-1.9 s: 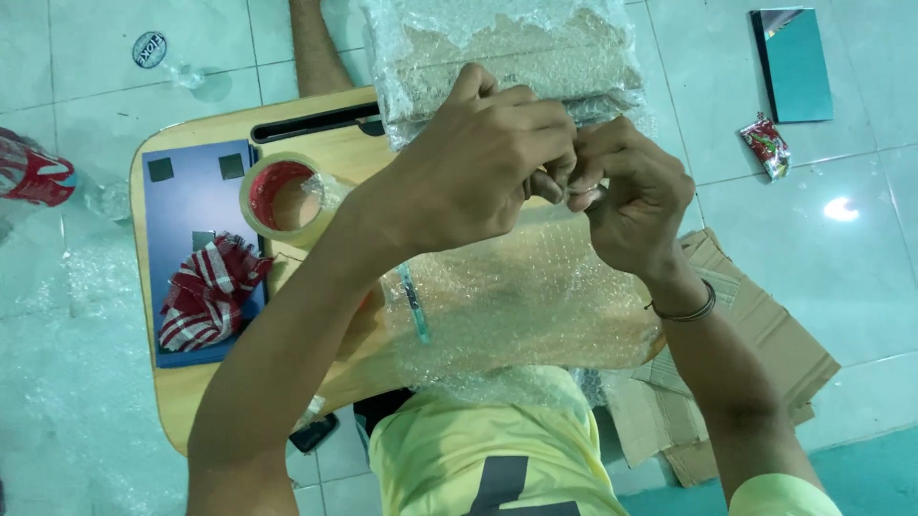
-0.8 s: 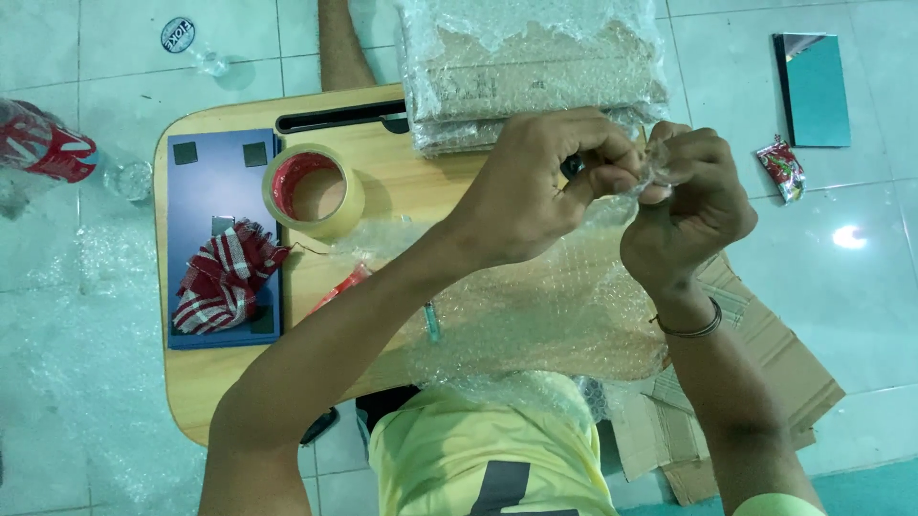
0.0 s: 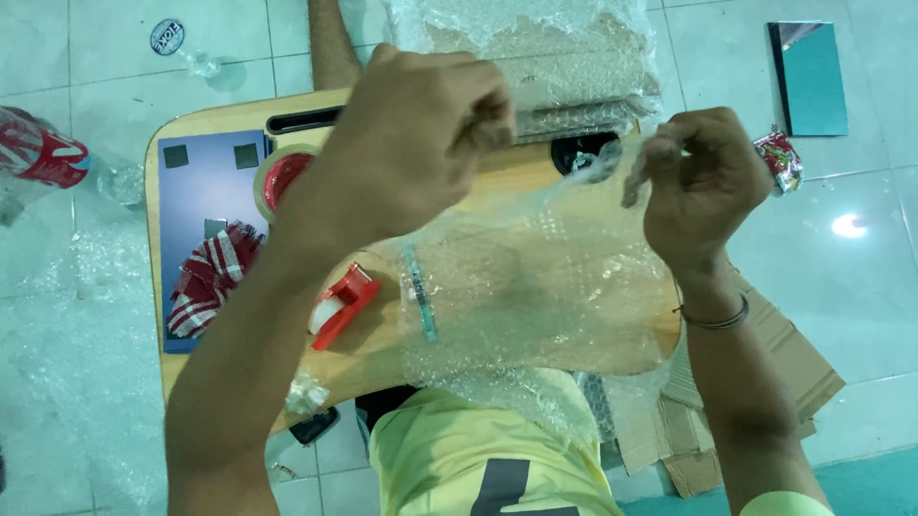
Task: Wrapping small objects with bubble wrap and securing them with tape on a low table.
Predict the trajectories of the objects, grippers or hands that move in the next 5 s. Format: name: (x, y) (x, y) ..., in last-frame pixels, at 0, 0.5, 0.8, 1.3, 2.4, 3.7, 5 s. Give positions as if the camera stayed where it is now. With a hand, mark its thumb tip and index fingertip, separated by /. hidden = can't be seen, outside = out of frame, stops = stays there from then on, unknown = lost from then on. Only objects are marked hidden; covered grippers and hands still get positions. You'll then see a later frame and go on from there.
clear bubble wrap sheet: (531, 287) (543, 251) (544, 248) (547, 245) (546, 244) hidden (523, 229)
left hand: (491, 145)/(498, 150) (311, 392)/(309, 400) (298, 402)/(277, 426) (291, 389)/(255, 406) (413, 177)/(413, 127) unknown
right hand: (669, 125)/(665, 141) (663, 51)/(668, 51) (666, 43)/(668, 44) (656, 45)/(663, 40) (670, 20)/(660, 38) (624, 188)/(670, 118) (537, 359)/(535, 360)

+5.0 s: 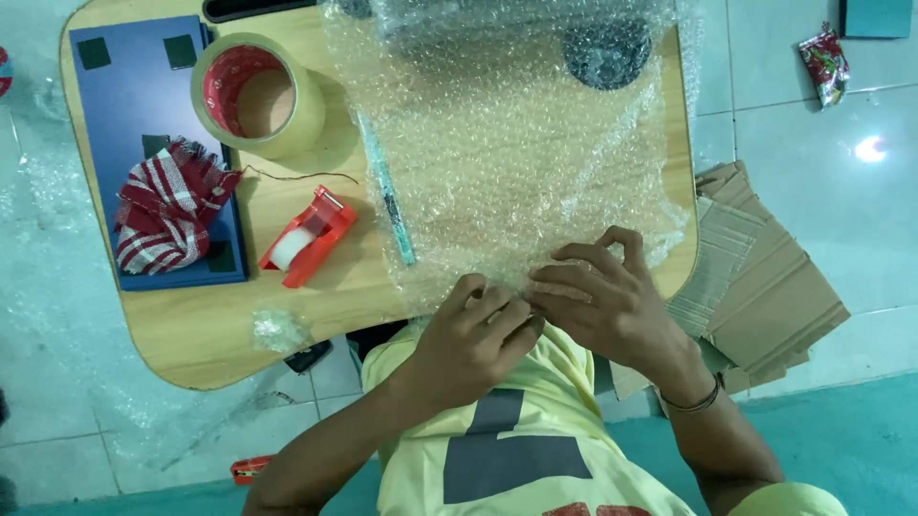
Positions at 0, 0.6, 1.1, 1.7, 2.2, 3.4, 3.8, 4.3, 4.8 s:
clear bubble wrap sheet: (524, 143) (519, 145) (518, 144) (521, 149) (523, 155) (537, 162) stops
left hand: (540, 325)/(527, 330) (524, 315)/(521, 328) (508, 302)/(542, 275) (519, 301)/(527, 293) (523, 312)/(530, 316) (524, 292)/(524, 292) (529, 355)/(524, 305) (416, 376)/(419, 369) (258, 344)/(254, 354)
right hand: (534, 297)/(531, 298) (533, 297)/(535, 291) (529, 309)/(535, 300) (529, 297)/(535, 298) (541, 278)/(549, 283) (555, 301)/(557, 330) (556, 375)/(558, 349) (479, 394)/(464, 356) (458, 384)/(455, 349)

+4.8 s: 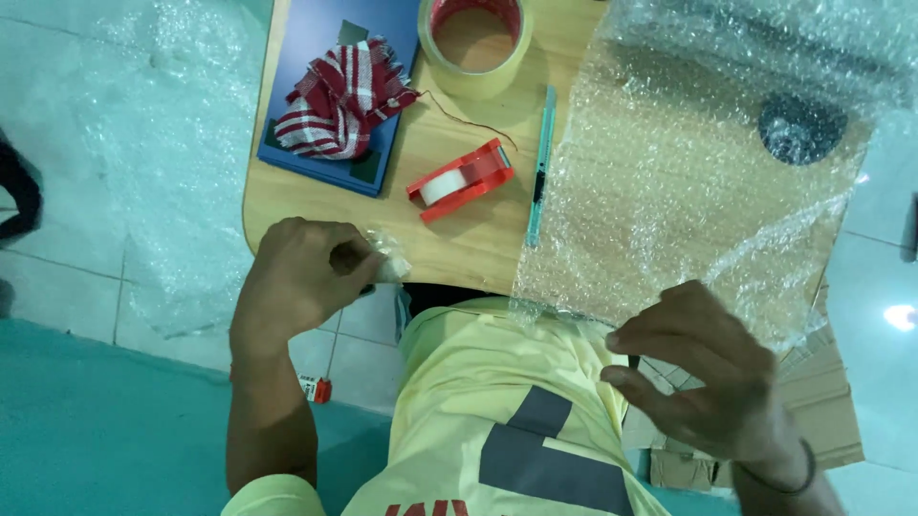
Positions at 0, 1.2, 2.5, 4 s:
rectangular mirror with blue back: (349, 43) (349, 43) (350, 53) (827, 138)
red and white plaid cloth: (341, 100) (322, 221) (334, 246) (334, 246)
large roll of clear packing tape: (475, 39) (470, 15) (515, 5) (515, 5)
left hand: (377, 260)/(368, 268) (301, 245)/(309, 224) (375, 162)/(284, 84) (705, 48)/(733, 121)
right hand: (601, 378)/(613, 344) (421, 83)/(401, 15) (405, 45)/outside (861, 157)/outside

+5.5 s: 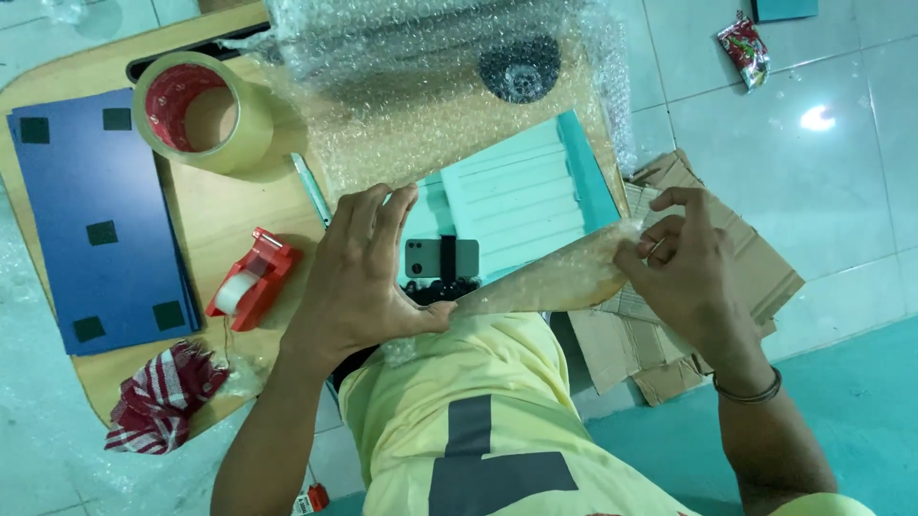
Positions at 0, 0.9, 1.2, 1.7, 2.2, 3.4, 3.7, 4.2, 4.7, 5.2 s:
small scrap of clear tape: hidden hidden hidden hidden hidden (644, 245) (639, 246) (650, 254) (660, 256) (667, 268)
left hand: (452, 301)/(413, 194) (440, 307)/(415, 205) (442, 304)/(418, 209) (431, 311)/(410, 220) (540, 263)/(548, 237) (631, 222)/(623, 221) (633, 217)/(614, 220) (632, 212)/(624, 213) (644, 259)/(663, 235) (650, 252)/(645, 258)
right hand: (622, 247)/(653, 209) (645, 251)/(659, 219) (618, 277)/(635, 241) (618, 273)/(623, 249) (620, 276)/(636, 295) (633, 256)/(643, 253) (646, 244)/(644, 242) (675, 254)/(669, 246) (674, 259)/(678, 257) (695, 266)/(684, 273)

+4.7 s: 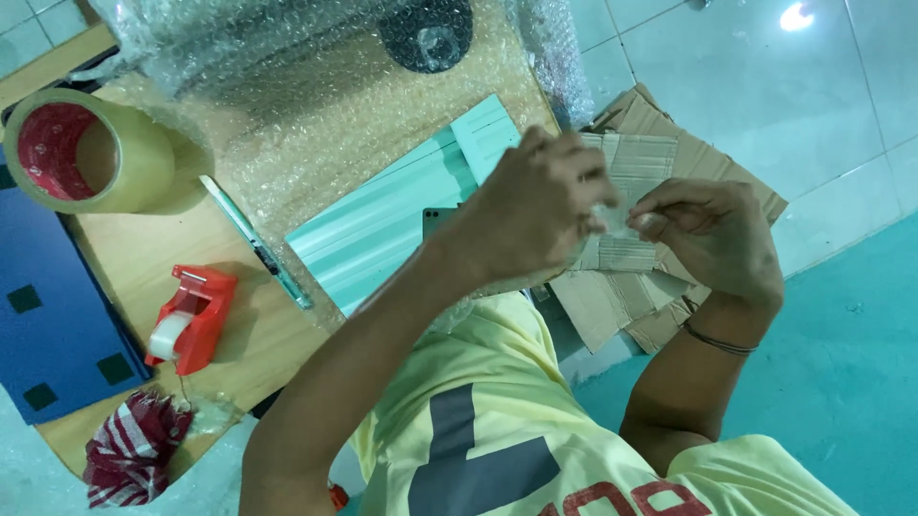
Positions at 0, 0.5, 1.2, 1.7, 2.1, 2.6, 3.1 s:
rectangular mirror with blue back: (416, 208) (416, 208) (416, 208) (416, 208) (416, 208) (418, 230) (424, 226)
small scrap of clear tape: (614, 219) (625, 229) (499, 297) (292, 404) (201, 428) hidden hidden
left hand: (597, 226)/(612, 196) (604, 216)/(600, 224) (489, 318)/(491, 283) (277, 417)/(282, 400) (203, 429)/(200, 443) (323, 391)/(283, 368) (393, 322)/(343, 225)
right hand: (630, 220)/(634, 216) (656, 221)/(645, 231) (540, 310)/(523, 291) (473, 363)/(447, 271) (514, 216)/(509, 173) (512, 255)/(433, 149) (512, 261)/(457, 168)

